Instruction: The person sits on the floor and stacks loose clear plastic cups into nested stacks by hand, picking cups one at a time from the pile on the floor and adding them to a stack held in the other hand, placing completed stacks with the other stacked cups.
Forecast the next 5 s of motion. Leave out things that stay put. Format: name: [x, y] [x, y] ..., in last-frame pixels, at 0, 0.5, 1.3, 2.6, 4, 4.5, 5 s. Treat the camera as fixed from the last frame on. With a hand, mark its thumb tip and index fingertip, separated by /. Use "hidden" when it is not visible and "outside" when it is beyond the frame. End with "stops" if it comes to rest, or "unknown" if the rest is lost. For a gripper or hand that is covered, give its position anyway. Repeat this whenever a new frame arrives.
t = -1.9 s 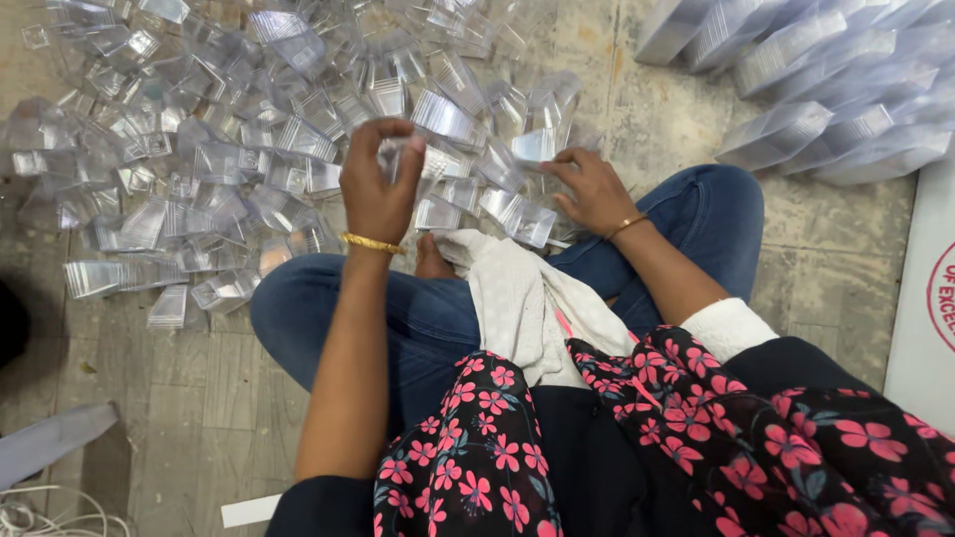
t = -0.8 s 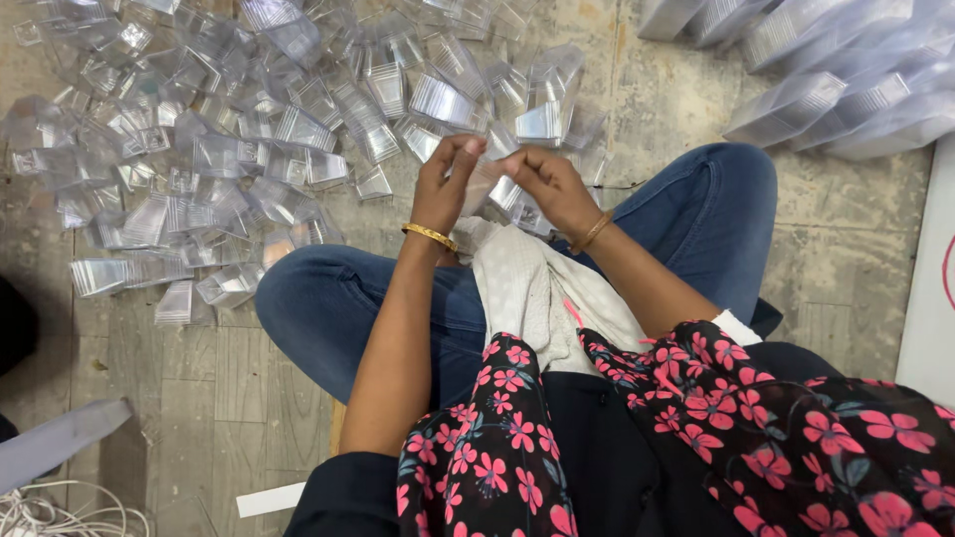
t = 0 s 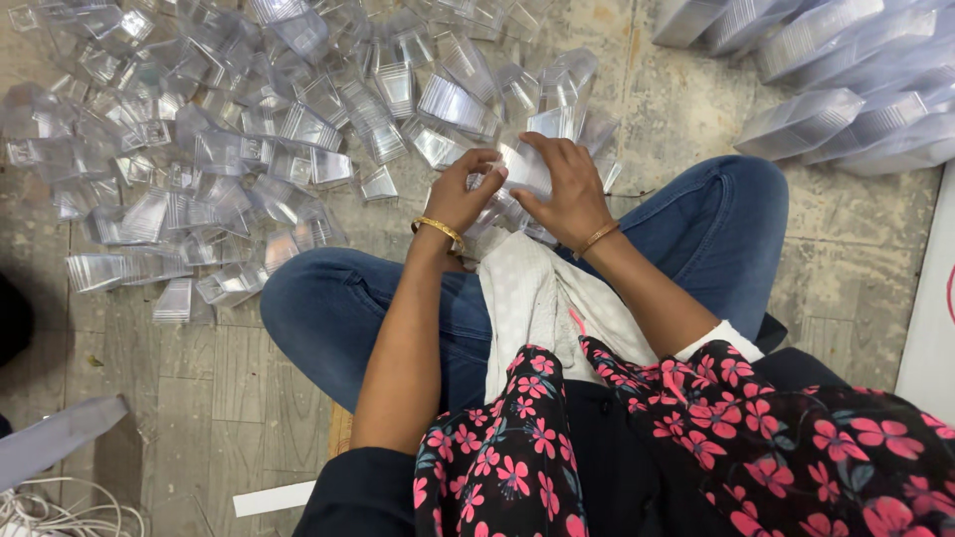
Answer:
tall stack of clear plastic cups: [485, 206] [484, 207] [525, 179] [509, 189] [525, 170] [531, 181] [501, 149]
left hand: [502, 171]/[493, 155] [501, 175]/[487, 162] [525, 207]/[500, 133] [507, 191]/[485, 155] [523, 193]/[506, 142] [531, 205]/[514, 147] [510, 178]/[476, 126]
right hand: [518, 196]/[525, 136] [543, 204]/[551, 147] [557, 177]/[571, 146] [608, 153]/[608, 142] [537, 194]/[539, 132] [551, 161]/[557, 147] [613, 117]/[609, 111]

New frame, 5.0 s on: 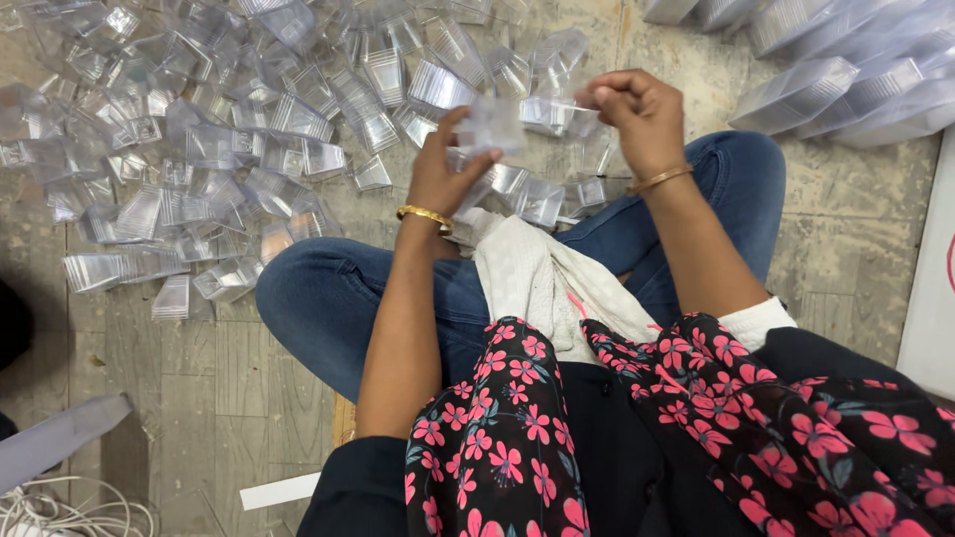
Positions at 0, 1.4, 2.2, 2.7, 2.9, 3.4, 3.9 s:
tall stack of clear plastic cups: [489, 128] [479, 160] [503, 152] [515, 150] [518, 150] [489, 203] [449, 170]
left hand: [500, 156]/[464, 106] [492, 188]/[454, 132] [523, 186]/[491, 125] [526, 185]/[501, 124] [525, 186]/[503, 125] [508, 170]/[497, 138] [427, 122]/[442, 125]
right hand: [600, 91]/[595, 85] [606, 117]/[603, 115] [525, 188]/[519, 122] [533, 185]/[529, 123] [537, 183]/[532, 122] [568, 192]/[553, 136] [496, 207]/[519, 168]

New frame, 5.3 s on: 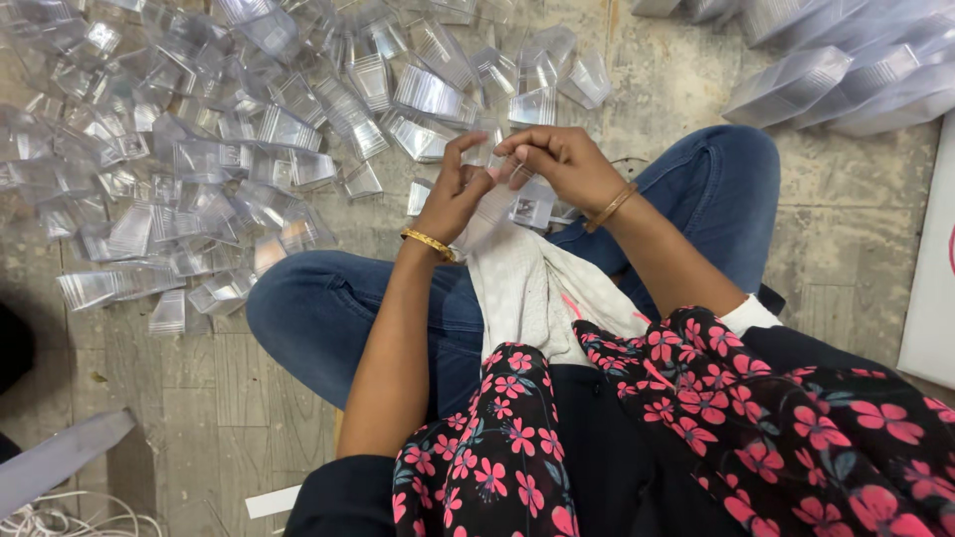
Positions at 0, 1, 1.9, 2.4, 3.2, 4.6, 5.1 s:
tall stack of clear plastic cups: [486, 201] [492, 189] [463, 193] [462, 173] [472, 188] [466, 181] [482, 189]
left hand: [490, 178]/[480, 145] [490, 164]/[492, 132] [454, 149]/[449, 152] [447, 137]/[455, 132] [466, 144]/[461, 116] [454, 135]/[458, 128] [473, 148]/[482, 128]
right hand: [521, 154]/[503, 154] [523, 152]/[518, 149] [502, 72]/[494, 61] [473, 62]/[472, 45] [497, 133]/[488, 151] [554, 40]/[553, 29] [518, 130]/[516, 127]

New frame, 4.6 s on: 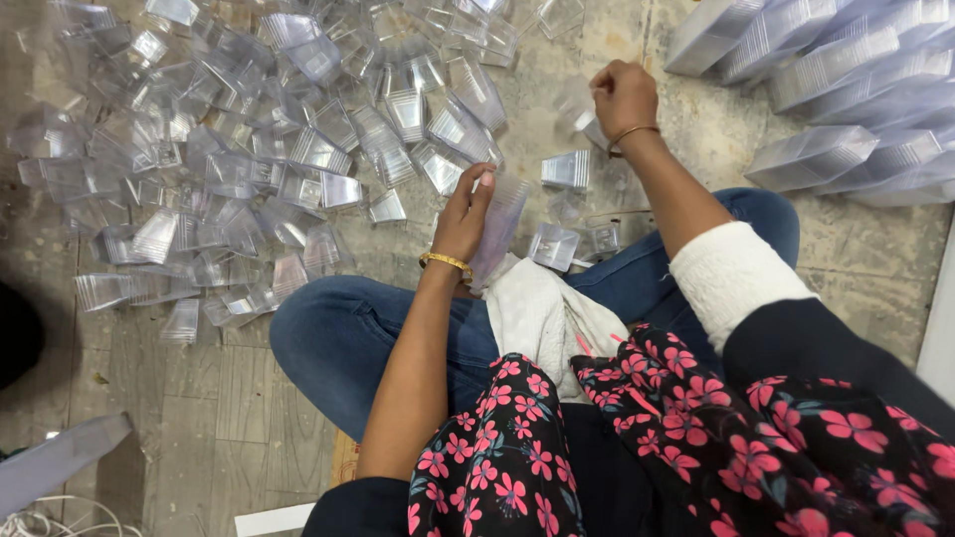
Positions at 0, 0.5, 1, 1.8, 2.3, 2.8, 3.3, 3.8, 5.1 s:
tall stack of clear plastic cups: [498, 227] [512, 233] [497, 240] [496, 231] [510, 239] [744, 107] [769, 85] stops
stack of clear plastic cups: hidden hidden hidden hidden hidden hidden [458, 231] [455, 229] [504, 241]
left hand: [488, 178]/[491, 168] [506, 192]/[514, 171] [488, 194]/[488, 189] [463, 173]/[493, 168] [464, 176]/[515, 181] [429, 172]/[446, 165] [429, 191]/[422, 183] [439, 228]/[427, 222] [500, 200]/[518, 193]
right hand: [591, 90]/[591, 80] [549, 176]/[547, 172] [601, 124]/[590, 122] [564, 175]/[536, 155] [526, 277]/[502, 222] [715, 109]/[742, 104] [672, 144]/[674, 129] [587, 226]/[583, 209] [548, 195]/[544, 183]

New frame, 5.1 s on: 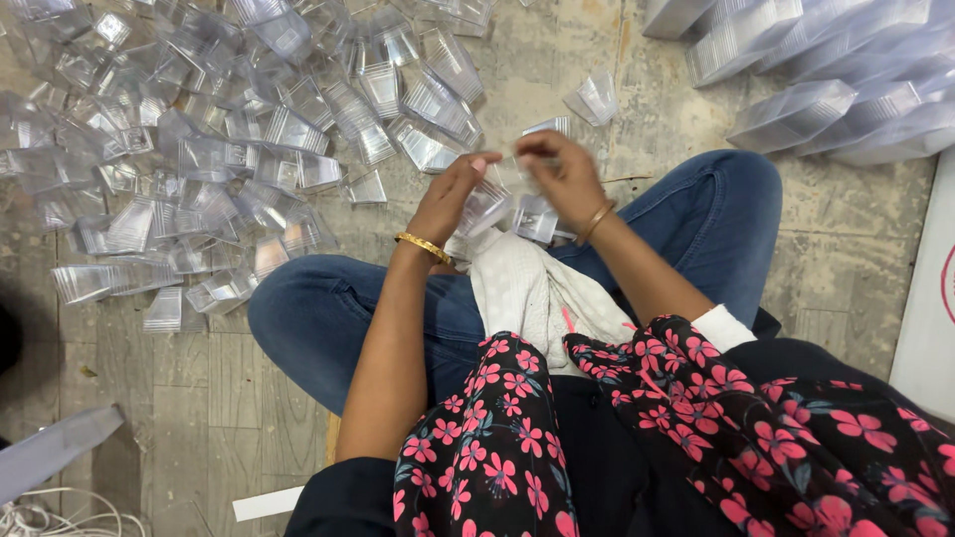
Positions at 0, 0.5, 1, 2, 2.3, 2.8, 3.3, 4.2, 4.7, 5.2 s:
stack of clear plastic cups: [482, 206] [469, 205] [485, 204] [478, 210] [445, 175] [421, 174] [476, 218] [497, 208] [478, 203] [485, 209]
few nested clear cups: [592, 98] [592, 98] [592, 98] [512, 143] hidden hidden hidden hidden hidden hidden
shiny nested clear cups: [425, 146] [425, 146] [425, 146] [425, 146] [442, 143] [471, 138] [534, 135] hidden hidden hidden
ribbed stack of clear cups: [440, 106] [440, 106] [440, 106] [440, 106] [440, 106] [456, 94] stops
left hand: [477, 165]/[496, 159] [454, 164]/[468, 178] [486, 165]/[478, 159] [474, 157]/[475, 148] [411, 136]/[422, 129] [368, 140]/[389, 135] [480, 170]/[475, 155] [497, 183]/[500, 169] [465, 165]/[493, 167] [476, 175]/[494, 174]
right hand: [528, 161]/[523, 149] [557, 147]/[560, 138] [524, 155]/[513, 147] [535, 125]/[523, 140] [495, 122]/[478, 132] [510, 162]/[496, 141] [559, 133]/[564, 133] [548, 178]/[537, 151] [606, 109]/[595, 111] [569, 147]/[550, 142]

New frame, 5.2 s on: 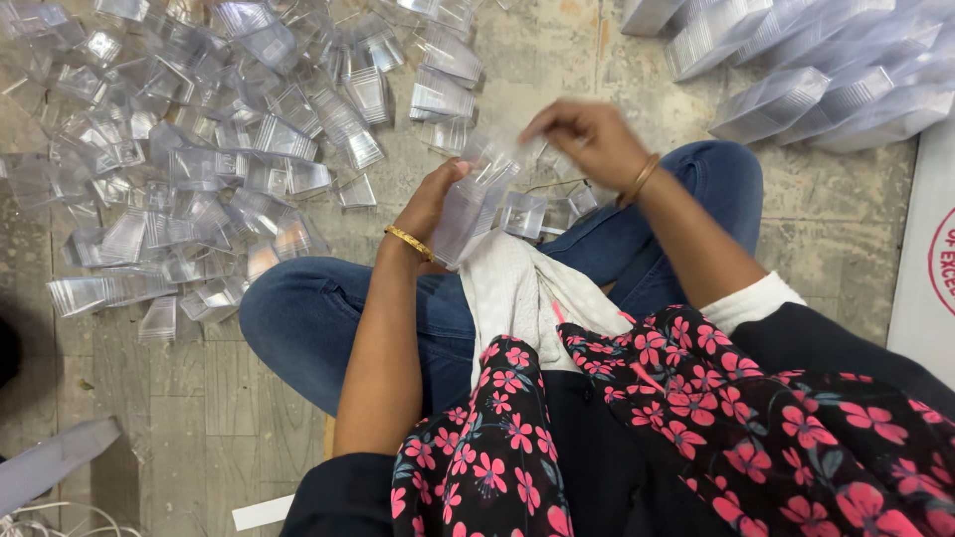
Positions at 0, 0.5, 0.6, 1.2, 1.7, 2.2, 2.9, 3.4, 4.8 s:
stack of clear plastic cups: [472, 203] [465, 210] [463, 219] [477, 216] [478, 222] [472, 223] [456, 201] [468, 216] [467, 203]
left hand: [461, 170]/[480, 170] [465, 169]/[476, 158] [468, 171]/[480, 155] [488, 186]/[487, 161] [488, 190]/[502, 180] [481, 182]/[495, 175] [452, 160]/[465, 154] [471, 171]/[488, 173] [459, 153]/[455, 126]
right hand: [552, 140]/[533, 136] [529, 162]/[520, 135] [542, 156]/[540, 133] [541, 170]/[533, 114] [561, 165]/[542, 131] [592, 135]/[572, 117] [551, 204]/[543, 162] [580, 132]/[558, 139] [531, 194]/[525, 115]

